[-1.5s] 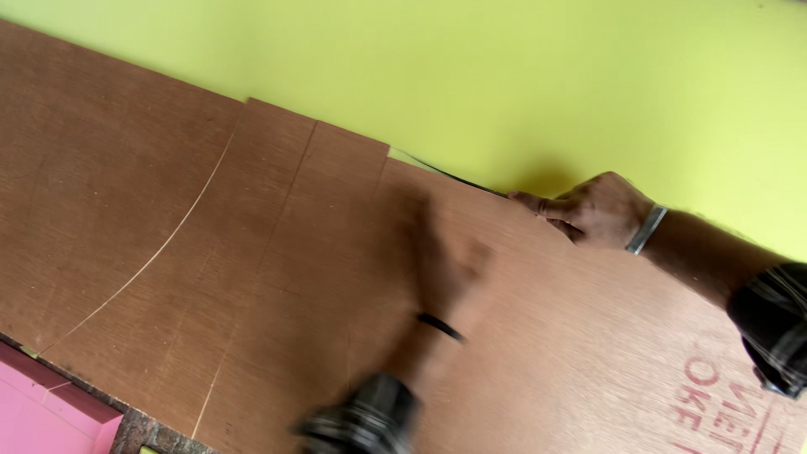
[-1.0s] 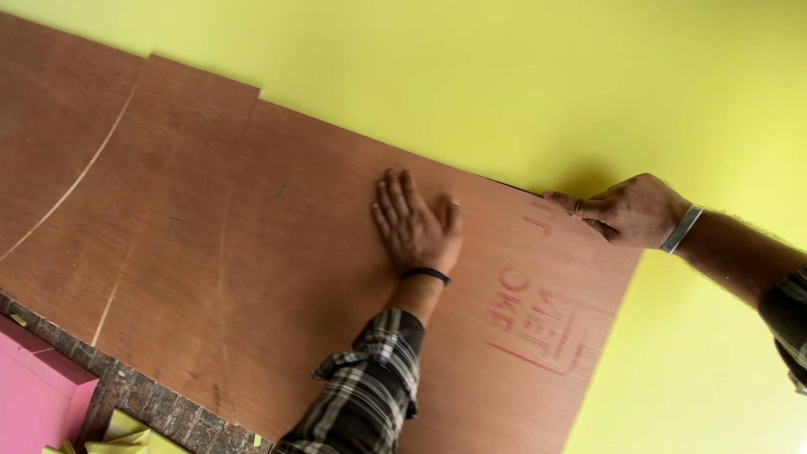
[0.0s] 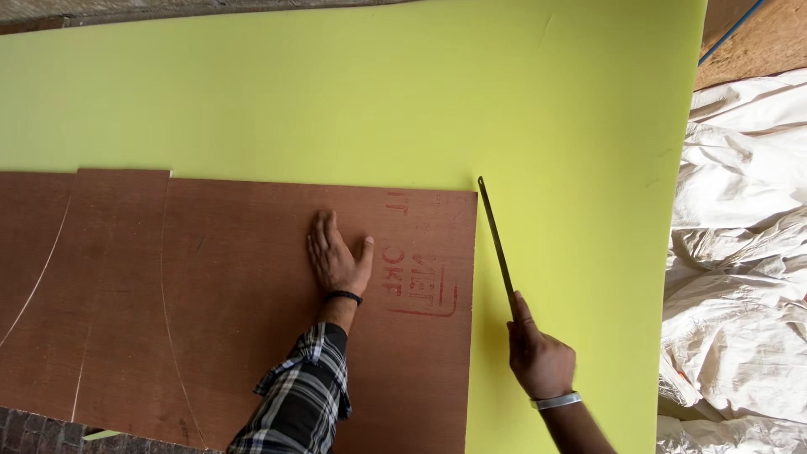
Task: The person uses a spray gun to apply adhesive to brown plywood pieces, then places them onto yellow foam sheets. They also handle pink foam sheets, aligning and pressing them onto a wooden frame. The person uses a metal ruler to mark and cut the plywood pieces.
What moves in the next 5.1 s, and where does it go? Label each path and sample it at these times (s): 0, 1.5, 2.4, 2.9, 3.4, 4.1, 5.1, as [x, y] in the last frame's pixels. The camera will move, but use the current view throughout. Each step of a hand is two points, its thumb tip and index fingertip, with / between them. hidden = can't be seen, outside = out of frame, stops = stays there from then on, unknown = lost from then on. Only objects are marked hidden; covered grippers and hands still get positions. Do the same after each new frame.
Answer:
long flat metal blade: [497, 246] [477, 443] [231, 439] outside outside outside [71, 204]
foam-backed plywood panel with one curved edge: [25, 240] [25, 240] [25, 240] [25, 240] [25, 240] [6, 279] outside
long foam-backed plywood panel with red stamp: [271, 309] [271, 309] [271, 309] [271, 309] [271, 309] [240, 281] [266, 299]
left hand: [369, 237]/[328, 208] [412, 279]/[391, 247] [153, 447]/[158, 425] [22, 399]/[46, 388] outside/[18, 349] outside/[12, 355] [8, 270]/[3, 243]
right hand: [514, 323]/[523, 291] outside outside outside outside/[7, 342] outside [76, 262]/[85, 238]

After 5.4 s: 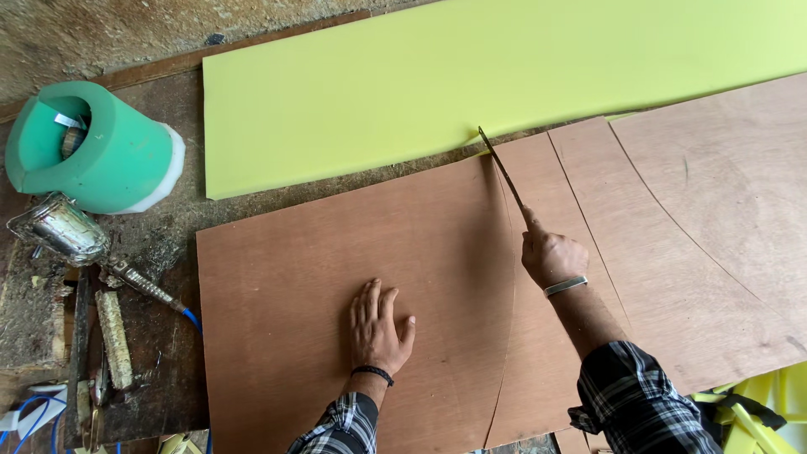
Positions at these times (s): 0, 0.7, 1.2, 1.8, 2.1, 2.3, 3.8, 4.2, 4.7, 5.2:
long flat metal blade: [502, 170] [498, 188] [516, 326] outside outside [554, 386] [775, 323] [723, 298] [752, 322] outside
foam-backed plywood panel with one curved edge: [353, 309] [353, 309] [353, 309] [333, 328] [307, 360] [303, 394] [432, 311] [457, 306] [434, 292] [434, 292]
small yellow foam offcut: hidden hidden hidden hidden hidden hidden hidden hidden [775, 327] outside
left hand: [410, 317]/[391, 287] [411, 316]/[391, 285] [421, 313]/[395, 282] [421, 428]/[409, 368] outside/[393, 427] outside [672, 375]/[671, 339] [735, 356]/[727, 331] [735, 360]/[729, 336] [736, 359]/[730, 338]
right hand: [527, 238]/[527, 209] [511, 249]/[514, 220] [503, 384]/[513, 351] outside outside outside/[487, 443] outside outside outside outside

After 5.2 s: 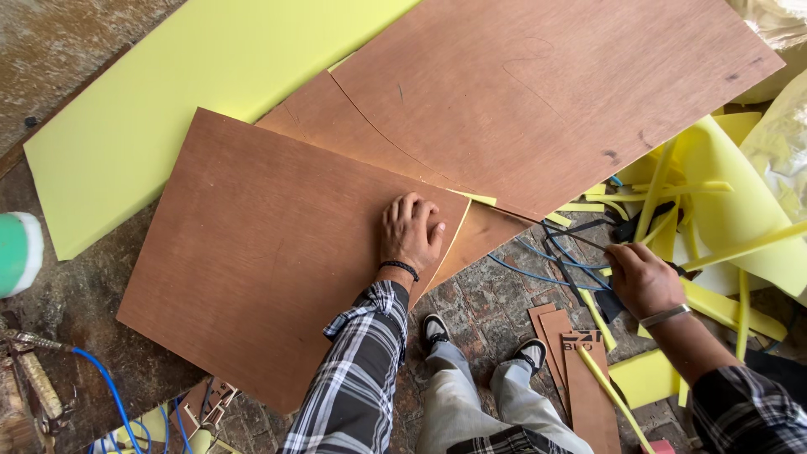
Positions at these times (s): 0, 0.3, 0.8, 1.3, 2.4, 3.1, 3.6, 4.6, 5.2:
long flat metal blade: [555, 228] [615, 204] [416, 242] [401, 185] [651, 196] [428, 210] [564, 316] [639, 231] [587, 224]
foam-backed plywood panel with one curved edge: [280, 250] [280, 250] [322, 240] [237, 214] [362, 224] [380, 213] [380, 213] [424, 194] [420, 213]
small yellow foam offcut: [479, 198] [580, 145] [580, 145] [580, 145] hidden hidden hidden hidden hidden
left hand: [442, 225]/[432, 210] [437, 233]/[429, 218] [258, 337]/[230, 339] [133, 303]/[124, 284] [381, 337]/[384, 300] [314, 127]/[308, 126] [483, 320]/[502, 312] [534, 245]/[546, 187] [516, 244]/[528, 189]
right hand: [601, 252]/[600, 244] [580, 274]/[581, 274] [435, 309]/[436, 311] [413, 268]/[415, 272] [606, 254]/[595, 256] [432, 277]/[424, 278] [522, 377]/[512, 372] [571, 293]/[557, 292] [512, 309]/[499, 308]

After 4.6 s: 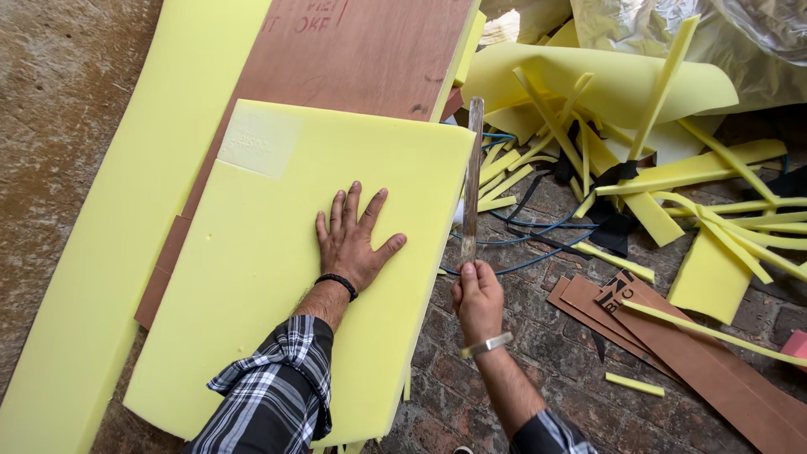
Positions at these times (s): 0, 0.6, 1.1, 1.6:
long flat metal blade: [472, 179] [431, 201] [404, 358] [376, 439]
foam-backed plywood panel with one curved edge: [309, 265] [298, 279] stops
left hand: [404, 243]/[382, 196] [394, 253]/[372, 206] [387, 251]/[373, 213] [380, 236]/[382, 202]
right hand: [468, 263]/[457, 269] [435, 310]/[424, 317] [400, 419]/[390, 424] outside

